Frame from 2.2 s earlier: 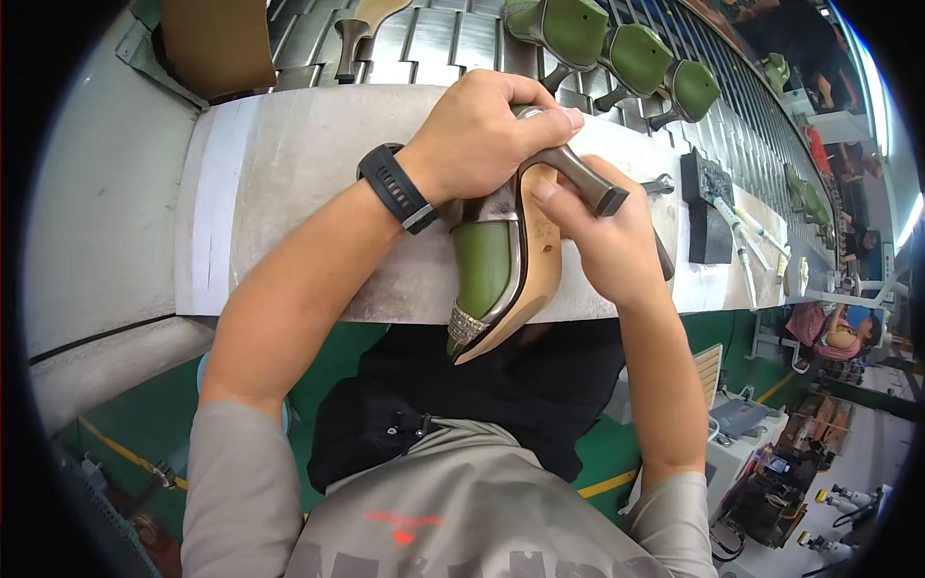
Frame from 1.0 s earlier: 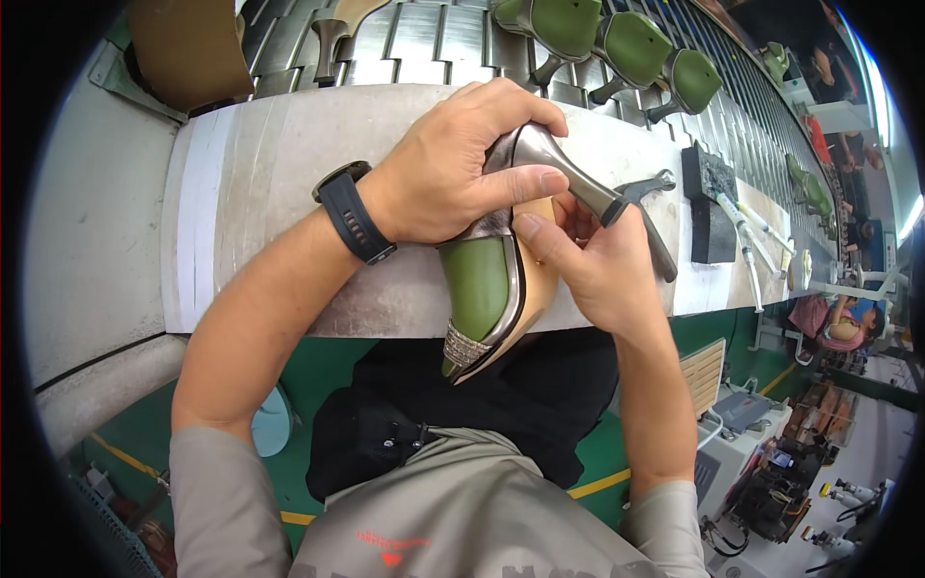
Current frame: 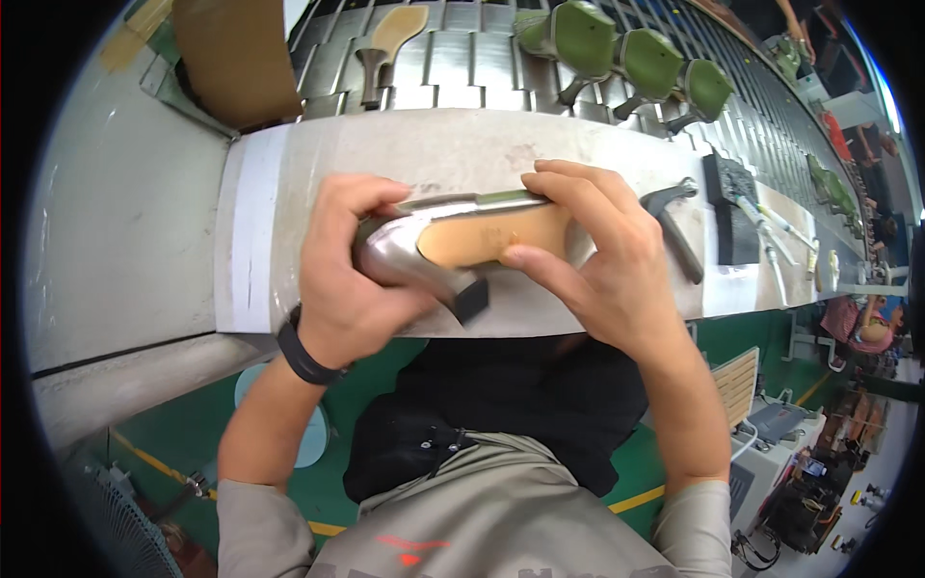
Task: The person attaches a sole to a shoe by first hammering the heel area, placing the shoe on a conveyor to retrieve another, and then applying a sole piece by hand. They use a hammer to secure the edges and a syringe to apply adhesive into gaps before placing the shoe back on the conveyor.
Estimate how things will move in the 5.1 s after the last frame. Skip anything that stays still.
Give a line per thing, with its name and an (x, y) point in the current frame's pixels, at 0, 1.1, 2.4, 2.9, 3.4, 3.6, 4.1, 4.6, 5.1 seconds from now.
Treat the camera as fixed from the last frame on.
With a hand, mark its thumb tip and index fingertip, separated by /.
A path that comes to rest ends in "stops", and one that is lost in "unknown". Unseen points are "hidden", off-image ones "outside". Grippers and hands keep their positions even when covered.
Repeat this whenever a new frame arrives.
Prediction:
silver high-heeled shoe with tan sole on green last: (462, 238) (469, 244) (506, 222) (518, 215) (539, 244) (549, 243) (539, 237) stops
dark cobbler's hammer: (665, 220) (665, 220) (665, 220) (665, 217) (673, 297) (677, 292) (684, 242) (679, 290) (565, 373)
left hand: (448, 268)/(406, 193) (489, 313)/(453, 229) (518, 257)/(489, 218) (534, 238)/(527, 145) (544, 278)/(579, 173) (546, 286)/(604, 186) (538, 293)/(591, 177) stops
right hand: (512, 250)/(541, 176) (493, 277)/(497, 208) (551, 244)/(550, 171) (663, 212)/(683, 187) (634, 284)/(650, 238) (640, 296)/(652, 246) (641, 239)/(645, 200) (622, 288)/(634, 237) (521, 338)/(549, 295)

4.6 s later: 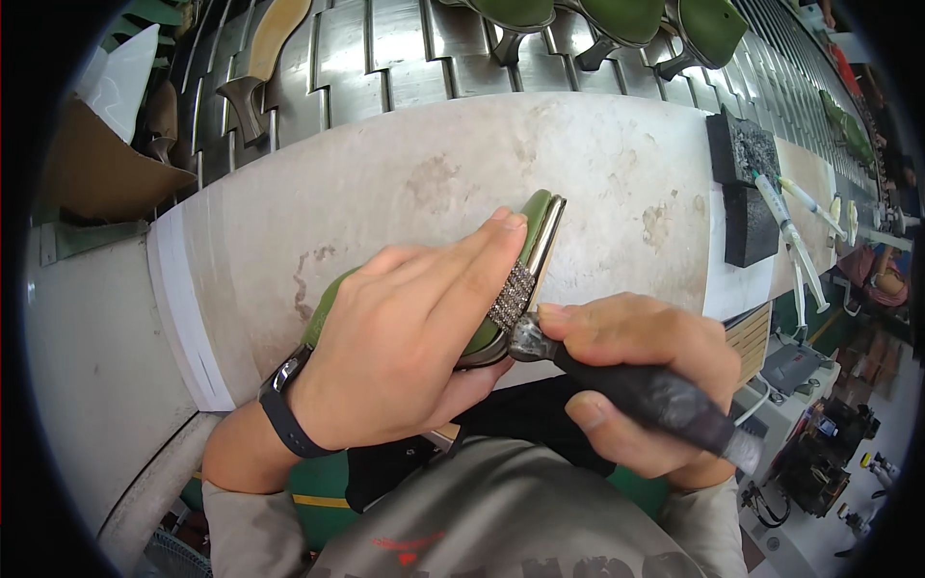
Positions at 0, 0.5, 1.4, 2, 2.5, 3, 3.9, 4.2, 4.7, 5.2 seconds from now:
silver high-heeled shoe with tan sole on green last: (462, 318) (453, 320) (437, 303) (514, 428) (502, 408) (486, 476) (419, 334) (424, 330) (421, 324) (427, 323)
dark cobbler's hammer: (643, 393) (499, 467) (464, 466) (686, 349) (703, 565) (739, 575) (594, 450) (618, 439) (580, 479) (622, 459)
left hand: (476, 351)/(525, 210) (467, 360)/(519, 218) (425, 307)/(434, 240) (568, 457)/(696, 317) (649, 390)/(735, 303) (598, 455)/(640, 502) (486, 397)/(465, 388) (471, 387)/(470, 388) (482, 404)/(478, 395) (486, 408)/(483, 404)
right hand: (563, 390)/(577, 332) (448, 434)/(462, 408) (417, 428)/(417, 417) (662, 339)/(663, 303) outside outside/(701, 577) (559, 468)/(570, 437) (556, 455)/(564, 412) (557, 495)/(563, 450) (552, 469)/(566, 426)

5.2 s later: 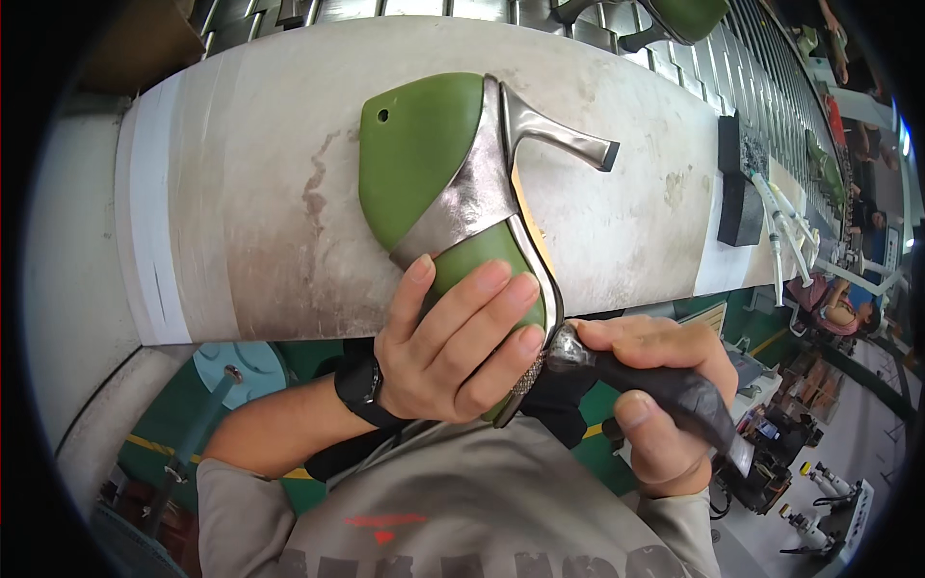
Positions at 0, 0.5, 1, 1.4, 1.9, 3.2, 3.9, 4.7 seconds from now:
silver high-heeled shoe with tan sole on green last: (465, 231) (469, 236) (460, 233) (462, 251) (468, 236) (463, 232) (456, 238) (300, 196)
dark cobbler's hammer: (662, 390) (603, 462) (683, 306) (653, 243) (668, 185) (760, 329) (702, 383) (654, 179)
left hand: (515, 338)/(530, 324) (509, 326)/(525, 315) (512, 347)/(522, 341) (523, 368)/(533, 356) (524, 352)/(531, 336) (511, 338)/(524, 333) (502, 328)/(516, 322) (138, 350)/(222, 149)
right hand: (603, 399)/(624, 347) (551, 474)/(558, 428) (637, 311)/(622, 277) (593, 232)/(583, 196) (584, 185)/(576, 187) (846, 304)/(795, 279) (753, 389)/(718, 354) (607, 313)/(597, 245)

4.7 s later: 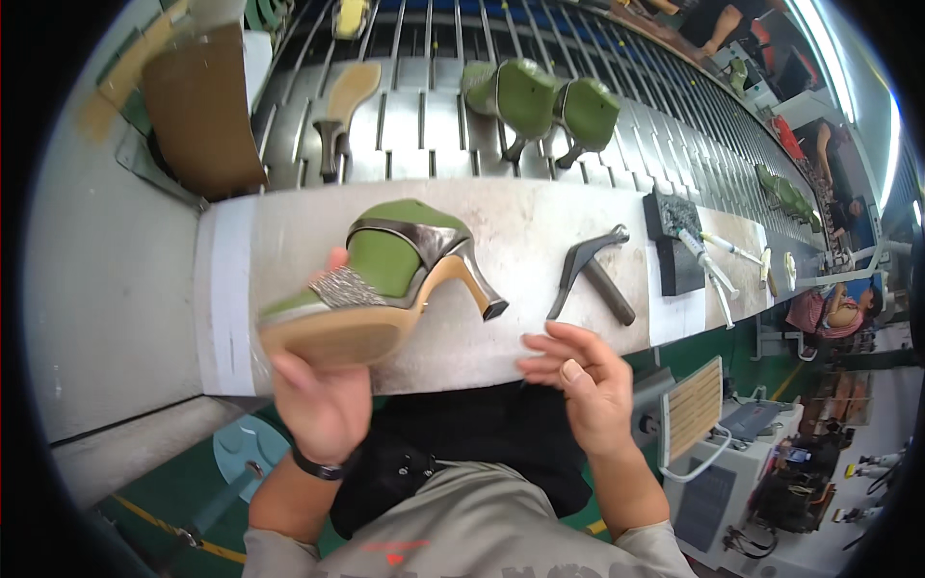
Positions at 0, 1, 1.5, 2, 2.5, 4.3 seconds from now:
silver high-heeled shoe with tan sole on green last: (379, 282) (619, 125) (626, 132) (664, 140) stops
silver high-heeled shoe on green last: (513, 98) (513, 98) (539, 93) (597, 93) stops
silver high-heeled shoe on green last: (584, 114) (584, 114) (585, 118) (631, 120) stops
lasted shoe upper with yellow glued bottom: (351, 17) (351, 17) (351, 17) (351, 17) (351, 17) (343, 246)
tan sole with silver high heel: (344, 107) (344, 107) (344, 107) (344, 107) (424, 115) (585, 190)
left hand: (253, 357)/(315, 258) (483, 228)/(433, 164) (561, 104)/(525, 80) (577, 119)/(555, 67) (443, 124)/(427, 99) (302, 317)/(289, 297)
right hand: (560, 359)/(550, 318) (618, 139)/(642, 132) (623, 141)/(644, 138) (642, 135)/(675, 137) (506, 156)/(496, 146) (517, 264)/(534, 235)

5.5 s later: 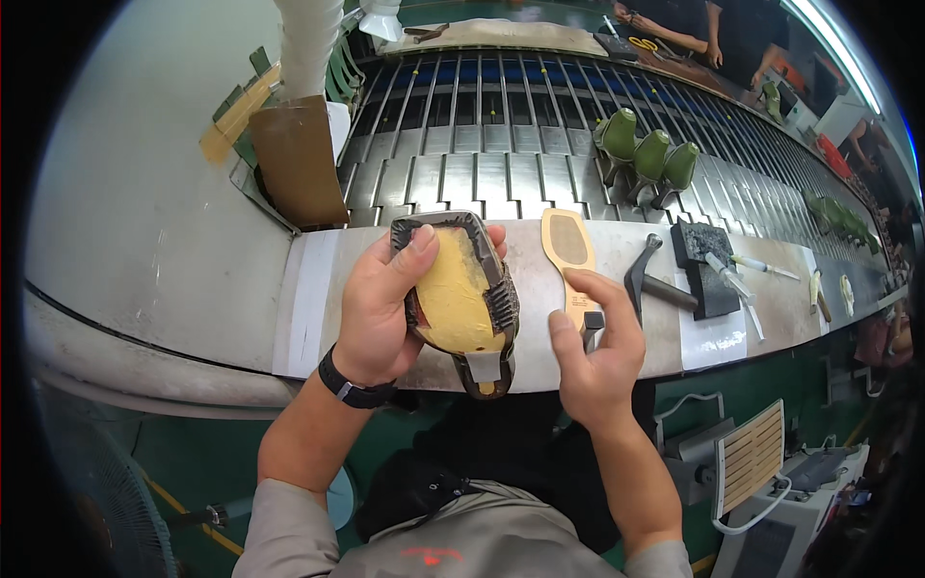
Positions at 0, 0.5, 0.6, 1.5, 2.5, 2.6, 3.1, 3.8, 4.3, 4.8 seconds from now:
lasted shoe upper with yellow glued bottom: (457, 296) (531, 293) (534, 292) (538, 302) (500, 356) (438, 334) (413, 322) stops
left hand: (421, 219)/(475, 221) (520, 320)/(507, 233) (524, 322)/(508, 237) (492, 327)/(477, 312) (485, 393)/(512, 319) (450, 383)/(488, 330) (469, 373)/(485, 300) (479, 370)/(484, 317) (475, 370)/(478, 326) (475, 369)/(482, 333)
right hand: (555, 311)/(574, 274) (546, 304)/(562, 247) (550, 306)/(563, 252) (501, 333)/(552, 249) (556, 380)/(569, 336) (551, 386)/(578, 344) (483, 370)/(471, 342) (489, 357)/(484, 351) (508, 353)/(516, 339) (492, 371)/(489, 348)

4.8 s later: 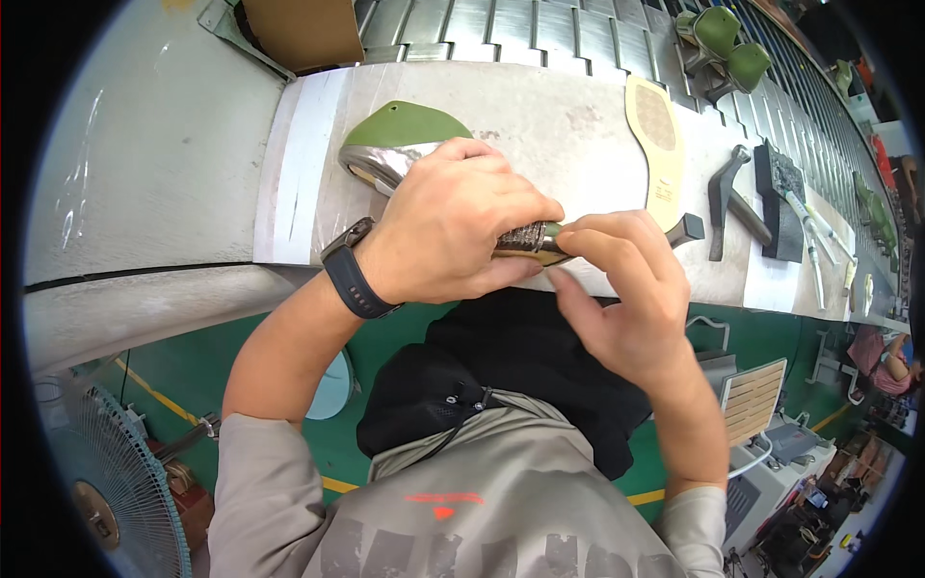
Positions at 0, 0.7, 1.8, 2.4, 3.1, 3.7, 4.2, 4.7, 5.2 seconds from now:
lasted shoe upper with yellow glued bottom: (448, 188) (442, 184) (462, 194) (523, 120) (645, 221) (663, 275) (677, 289) (627, 296) (672, 252)
tan sole with silver high heel: (659, 156) (659, 156) (659, 156) (664, 178) (659, 348) (632, 353) (639, 363) (634, 387) (722, 277)
left hand: (529, 258)/(550, 212) (523, 253)/(551, 209) (520, 243)/(545, 211) (536, 43)/(515, 21) (671, 166)/(689, 103) (647, 458)/(706, 223) (661, 314)/(705, 221) (709, 308)/(671, 283) (758, 146)/(754, 117)
right hand: (559, 267)/(570, 239) (541, 247)/(550, 238) (744, 216)/(752, 183) (662, 241)/(672, 230) (663, 378)/(610, 365) (616, 394)/(588, 395) (620, 384)/(575, 392) (583, 400)/(563, 408) (757, 278)/(677, 266)

